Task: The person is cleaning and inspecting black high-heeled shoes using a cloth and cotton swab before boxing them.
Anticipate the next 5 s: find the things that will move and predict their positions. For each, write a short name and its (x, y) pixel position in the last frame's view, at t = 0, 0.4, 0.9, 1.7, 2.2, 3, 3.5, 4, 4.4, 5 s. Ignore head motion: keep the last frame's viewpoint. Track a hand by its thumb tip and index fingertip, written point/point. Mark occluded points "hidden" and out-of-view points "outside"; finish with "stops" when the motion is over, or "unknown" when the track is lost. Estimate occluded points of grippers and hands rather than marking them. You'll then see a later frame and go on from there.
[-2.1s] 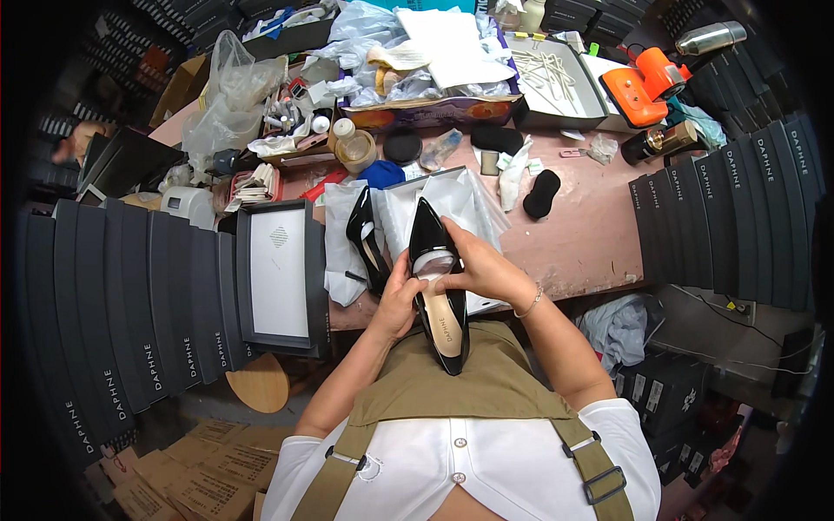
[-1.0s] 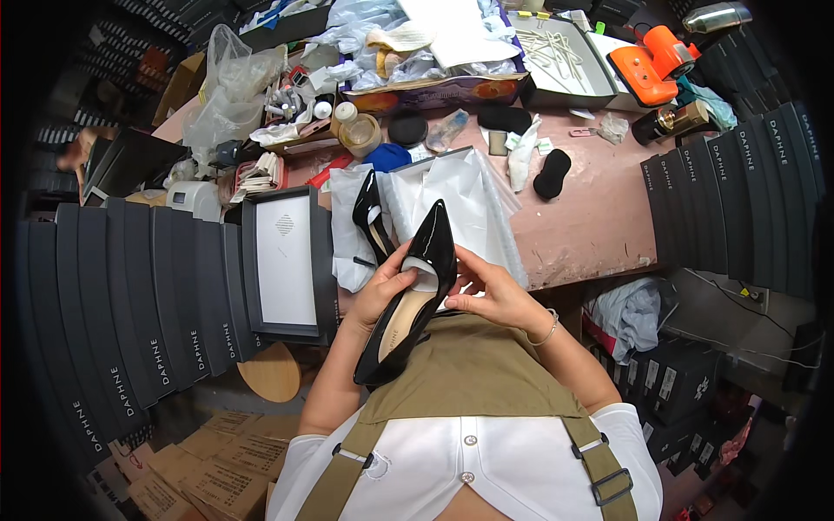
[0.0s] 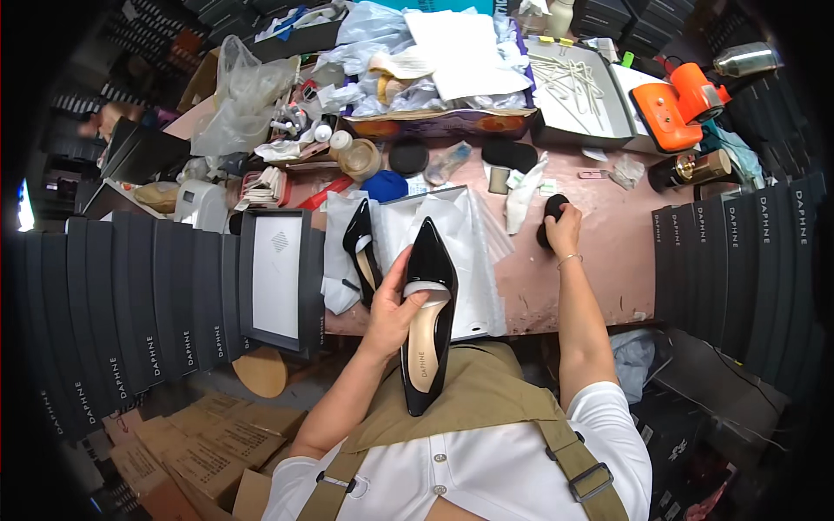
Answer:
black patent high-heeled shoe: (427, 313) (433, 330) (419, 335) (369, 308) (385, 325) (403, 332) (396, 328) (410, 314) (418, 290) (346, 314)
black oblong polishing sponge: (553, 221) (437, 285) (408, 270) (471, 297) (385, 292) (533, 242) (549, 232) stops
small white wiping cloth: (523, 194) (523, 194) (523, 194) (523, 194) (523, 194) (523, 194) (523, 194) (524, 195) (472, 259) (336, 324)
left hand: (428, 290)/(411, 245) (432, 302)/(416, 259) (417, 312)/(404, 275) (368, 265)/(389, 260) (378, 291)/(407, 288) (399, 296)/(416, 274) (383, 305)/(394, 280) (393, 297)/(406, 281) (413, 273)/(431, 253) (327, 291)/(372, 267)
right hand: (547, 215)/(560, 204) (466, 300)/(443, 283) (429, 285)/(403, 264) (480, 294)/(477, 275) (395, 294)/(405, 292) (531, 239)/(542, 224) (549, 169)/(550, 166) (544, 165)/(545, 165) (479, 232)/(479, 223) (363, 304)/(356, 287)

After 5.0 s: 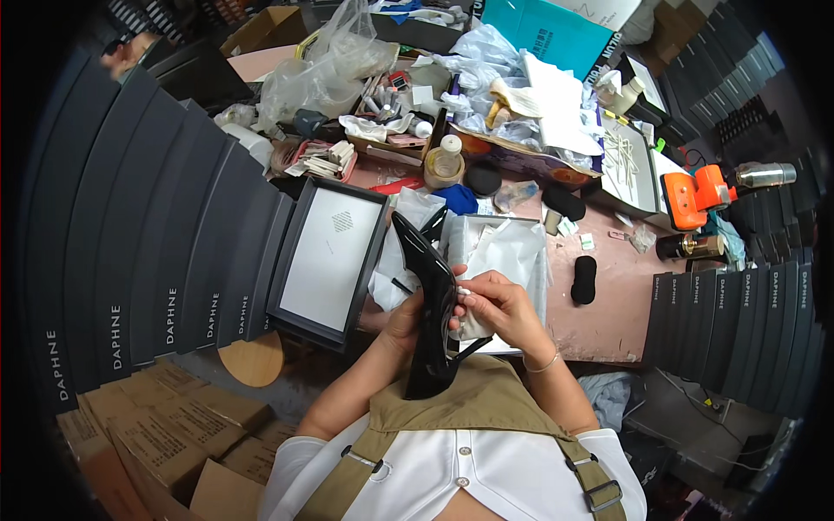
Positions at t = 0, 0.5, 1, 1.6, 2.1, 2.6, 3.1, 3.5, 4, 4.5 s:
black patent high-heeled shoe: (431, 310) (434, 308) (428, 300) (441, 308) (433, 316) (456, 319) (452, 327) (454, 326) (444, 322) (435, 308)
small white wiping cloth: (472, 315) (495, 240) (446, 151) (499, 162) (450, 150) (499, 311) (483, 311) (477, 299) (519, 323) (554, 332)
clear plastic bottle with white cap: (447, 159) (447, 159) (443, 161) (484, 156) (443, 159) stops
left hand: (425, 283)/(462, 271) (431, 282)/(461, 262) (411, 272)/(441, 260) (432, 284)/(452, 271) (433, 288)/(455, 272) (455, 294)/(486, 273) (479, 304)/(483, 285) (481, 299)/(488, 287) (448, 289)/(473, 272) (436, 267)/(466, 263)
right hand: (467, 302)/(461, 285) (506, 230)/(506, 228) (454, 149)/(454, 141) (517, 151)/(529, 145) (454, 156)/(454, 141) (505, 324)/(499, 308) (486, 325)/(478, 312) (483, 323)/(477, 310) (534, 332)/(532, 328) (550, 331)/(544, 320)

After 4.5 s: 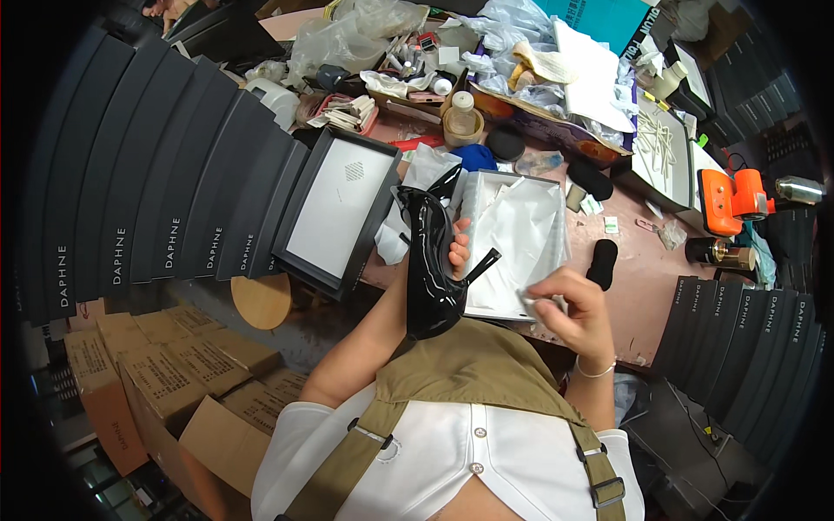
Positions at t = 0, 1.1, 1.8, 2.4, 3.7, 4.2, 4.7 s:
black patent high-heeled shoe: (430, 264) (480, 253) (473, 250) (479, 297) (452, 284) (452, 281) (457, 285)
small white wiping cloth: (534, 302) (491, 325) (493, 321) (523, 355) (465, 267) (475, 242) (496, 261)
left hand: (437, 222)/(468, 222) (410, 204)/(434, 199) (399, 216)/(415, 218) (468, 262)/(505, 275) (434, 238)/(468, 245) (431, 242)/(467, 250) (436, 249)/(474, 262)
right hand: (541, 305)/(535, 292) (500, 307)/(486, 295) (495, 298)/(480, 293) (515, 329)/(500, 329) (475, 279)/(471, 265) (478, 274)/(476, 259) (500, 238)/(498, 229)

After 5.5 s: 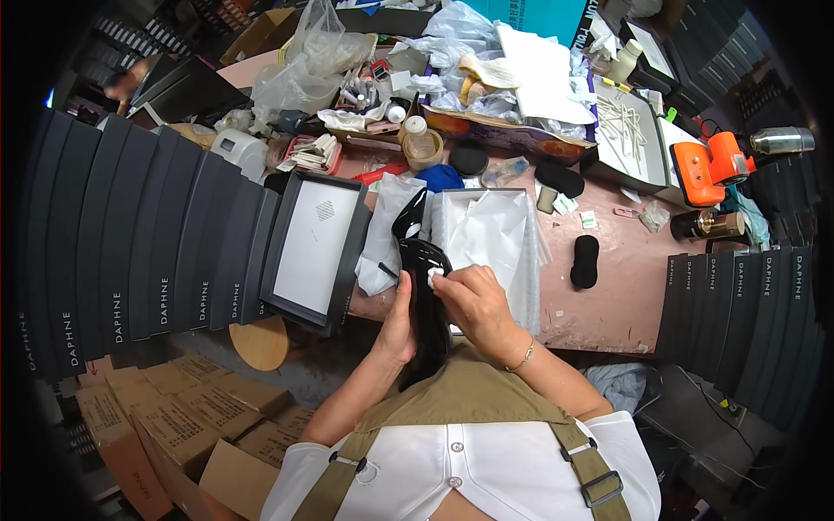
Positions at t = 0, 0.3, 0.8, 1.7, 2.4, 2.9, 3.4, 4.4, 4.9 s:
black patent high-heeled shoe: (426, 310) (424, 309) (426, 307) (411, 286) (406, 287) (402, 290) (413, 293) (415, 303) (416, 308)
small white wiping cloth: (437, 277) (437, 274) (456, 276) (418, 135) (482, 150) (420, 130) (421, 272) (418, 281) (423, 289)
clear plastic bottle with white cap: (418, 139) (418, 139) (418, 139) (412, 137) (456, 124) (414, 140) stops
left hand: (400, 273)/(437, 275) (398, 274)/(434, 273) (399, 273)/(438, 282) (381, 262)/(423, 270) (373, 261)/(423, 270) (363, 266)/(415, 269) (407, 277)/(418, 271) (415, 289)/(424, 281) (416, 289)/(424, 281)
right hand: (441, 300)/(437, 285) (444, 297)/(437, 286) (458, 240)/(452, 234) (425, 132)/(420, 124) (499, 124)/(511, 121) (421, 139)/(421, 121) (437, 280)/(427, 263) (427, 293)/(418, 278) (431, 295)/(421, 283)

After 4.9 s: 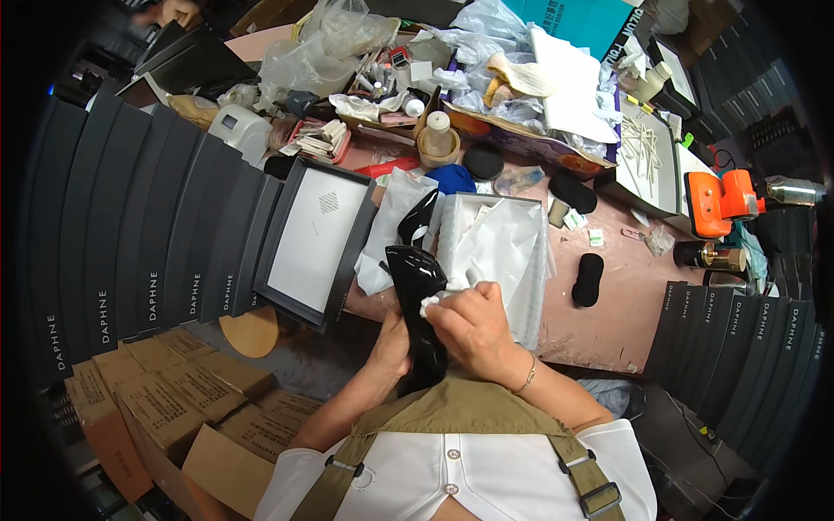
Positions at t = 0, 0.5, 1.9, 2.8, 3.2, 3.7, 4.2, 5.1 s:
small white wiping cloth: (433, 303) (434, 298) (434, 283) (434, 279) (436, 303) (435, 296) (425, 268) (462, 285)
right hand: (440, 310)/(432, 299) (440, 310)/(434, 299) (441, 300)/(437, 291) (443, 299)/(438, 290) (444, 303)/(440, 296) (443, 299)/(439, 292) (438, 294)/(435, 289) (465, 301)/(469, 291)

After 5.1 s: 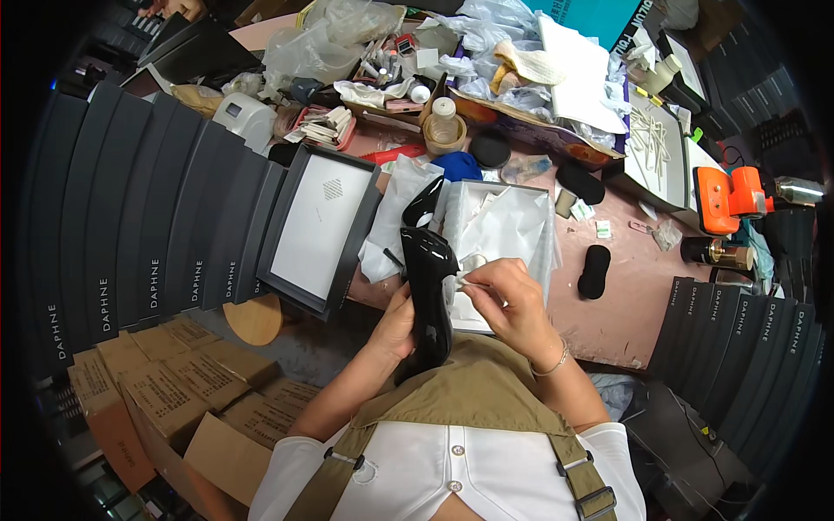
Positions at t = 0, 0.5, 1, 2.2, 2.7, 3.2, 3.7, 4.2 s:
black patent high-heeled shoe: (429, 300) (428, 304) (432, 305) (428, 305) (425, 327) (429, 348) (426, 361) (427, 371)
small white wiping cloth: (467, 274) (436, 271) (442, 292) (446, 292) (482, 254) (494, 336) (475, 345) (486, 340)
left hand: (431, 284)/(438, 277) (429, 287)/(437, 278) (435, 289)/(439, 281) (432, 290)/(439, 281) (435, 318)/(445, 325) (444, 342)/(455, 331) (450, 373)/(463, 325) (444, 382)/(457, 332)
right hand: (470, 290)/(474, 281) (440, 291)/(438, 274) (446, 302)/(444, 291) (449, 299)/(446, 288) (486, 258)/(488, 250) (491, 342)/(490, 320) (482, 352)/(483, 340) (487, 353)/(486, 344)

